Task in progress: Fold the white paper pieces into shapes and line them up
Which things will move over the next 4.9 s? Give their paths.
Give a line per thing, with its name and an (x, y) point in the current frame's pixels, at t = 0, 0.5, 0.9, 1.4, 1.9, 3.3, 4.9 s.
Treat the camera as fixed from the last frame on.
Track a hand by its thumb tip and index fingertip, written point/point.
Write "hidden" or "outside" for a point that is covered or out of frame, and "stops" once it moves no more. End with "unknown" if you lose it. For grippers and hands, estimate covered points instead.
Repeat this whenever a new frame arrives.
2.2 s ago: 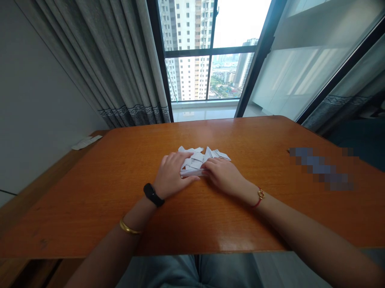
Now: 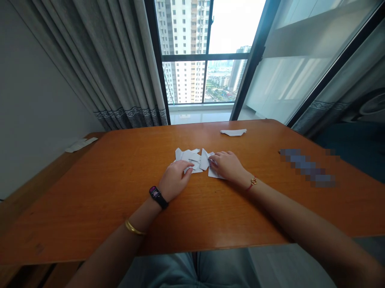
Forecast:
white folded paper heart: hidden (162, 144) (150, 145) (190, 168) (165, 149) (203, 181) (244, 142)
white folded paper heart: (205, 159) (201, 158) (203, 165) (207, 177) hidden hidden hidden
white folded paper square: (215, 172) (215, 172) hidden hidden hidden hidden (223, 170)
left hand: (192, 169)/(195, 167) (168, 149)/(170, 152) (158, 152)/(157, 153) (196, 166)/(200, 185) (168, 155)/(168, 155) (199, 189)/(197, 183) (194, 173)/(194, 171)
right hand: (211, 163)/(212, 162) (201, 157)/(198, 155) (182, 164)/(181, 166) (209, 177)/(203, 166) (201, 173)/(197, 163) (207, 182)/(209, 182) (224, 165)/(229, 158)

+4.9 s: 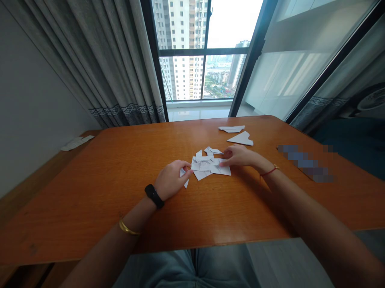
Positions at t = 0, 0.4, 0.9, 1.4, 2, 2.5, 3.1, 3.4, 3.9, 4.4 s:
white folded paper square: (221, 167) (224, 164) (181, 161) (176, 159) (180, 163) (179, 163) (184, 171) (187, 170) hidden hidden
white folded paper square: (202, 166) (202, 166) (200, 165) (201, 175) (202, 160) (202, 161) (197, 160) (189, 166) (193, 167) (198, 162)
left hand: (192, 171)/(191, 169) (188, 165)/(187, 168) (177, 158)/(180, 156) (174, 157)/(173, 152) (172, 158)/(176, 152) (173, 158)/(177, 152) (179, 160)/(185, 156) (184, 161)/(188, 155) (193, 165)/(193, 158) (186, 161)/(188, 158)
right hand: (222, 162)/(227, 156) (227, 164)/(230, 160) (206, 169)/(206, 166) (204, 172)/(203, 165) (210, 158)/(211, 156) (209, 159)/(209, 158) (211, 164)/(205, 163) (200, 176)/(193, 174) (199, 170)/(202, 168) (204, 163)/(209, 164)

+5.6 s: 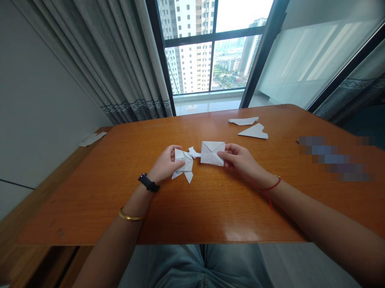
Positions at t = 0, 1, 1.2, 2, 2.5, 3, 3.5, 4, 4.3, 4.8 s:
white folded paper square: (213, 153) (203, 161) (206, 160) (231, 148) (260, 146) stops
white folded paper butterfly: (187, 174) (187, 174) (187, 174) (187, 174) (187, 174) (187, 174) (187, 172) (194, 160) hidden hidden
white folded paper butterfly: (214, 149) (214, 149) (214, 149) (214, 149) (214, 149) (212, 156) (216, 163) (217, 142) (200, 159) (200, 161)
left hand: (188, 162)/(184, 150) (193, 161)/(202, 164) (195, 166)/(198, 145) (200, 164)/(192, 146) (192, 158)/(192, 148) (179, 153)/(184, 151) (188, 175)/(185, 167) (192, 160)/(195, 157) (203, 167)/(203, 157) (204, 162)/(202, 156)
right hand: (217, 153)/(220, 153) (212, 161)/(212, 164) (211, 165)/(211, 165) (234, 148)/(240, 153) (261, 147)/(267, 140) (213, 162)/(211, 159) (218, 166)/(218, 161) (224, 149)/(222, 148) (211, 164)/(205, 158) (206, 168)/(204, 155)

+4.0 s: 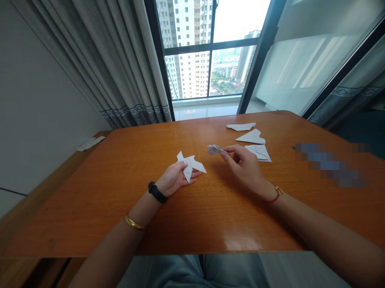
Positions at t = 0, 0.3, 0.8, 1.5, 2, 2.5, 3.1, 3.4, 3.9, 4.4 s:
white folded paper butterfly: (215, 150) (199, 167) (198, 168) (207, 162) (216, 171) (216, 170) (218, 164) (214, 162) (205, 175) (204, 173)
white folded paper butterfly: (181, 157) (181, 157) (181, 157) (184, 159) (187, 162) (188, 163) (194, 169) (208, 176) hidden hidden
left hand: (190, 165)/(194, 163) (202, 173)/(202, 162) (203, 168)/(200, 161) (188, 162)/(187, 159) (185, 163)/(185, 166) (188, 167)/(186, 164) (194, 176)/(185, 169) (202, 182)/(201, 174) (197, 180)/(202, 172) (206, 185)/(202, 169)
right hand: (222, 155)/(220, 153) (209, 170)/(203, 163) (204, 174)/(202, 160) (210, 163)/(209, 162) (213, 166)/(216, 168) (214, 164)/(215, 166) (214, 161)/(216, 158) (214, 164)/(214, 161) (204, 195)/(198, 176) (207, 177)/(201, 170)

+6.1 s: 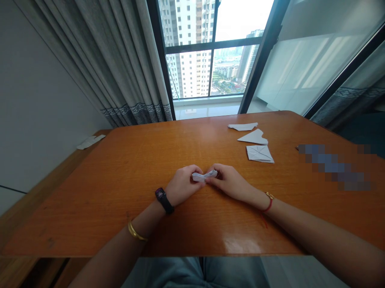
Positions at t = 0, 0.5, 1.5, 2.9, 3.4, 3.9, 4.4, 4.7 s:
white folded paper butterfly: (205, 175) (204, 174) (268, 181) (277, 178) stops
right hand: (206, 180)/(208, 179) (206, 179)/(206, 179) (270, 180)/(270, 180) (253, 158)/(248, 154) (274, 174)/(270, 164) (269, 158)/(271, 153) unknown

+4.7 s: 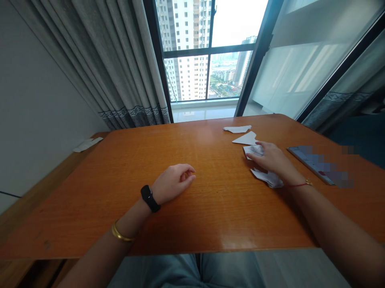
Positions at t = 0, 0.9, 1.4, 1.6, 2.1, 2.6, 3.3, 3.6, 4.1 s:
left hand: (194, 177)/(195, 174) (190, 179)/(192, 176) (191, 179)/(192, 178) (191, 180)/(192, 179) (191, 181)/(192, 180) (191, 181)/(193, 180) (190, 180)/(190, 183) (187, 177)/(185, 178) (186, 175)/(183, 178)
right hand: (250, 154)/(256, 144) (267, 178)/(262, 168) (261, 177)/(265, 175) (262, 176)/(267, 175) (268, 182)/(267, 178) (273, 179)/(270, 179) (218, 178)/(231, 182) (219, 174)/(234, 181) (219, 173)/(233, 180)

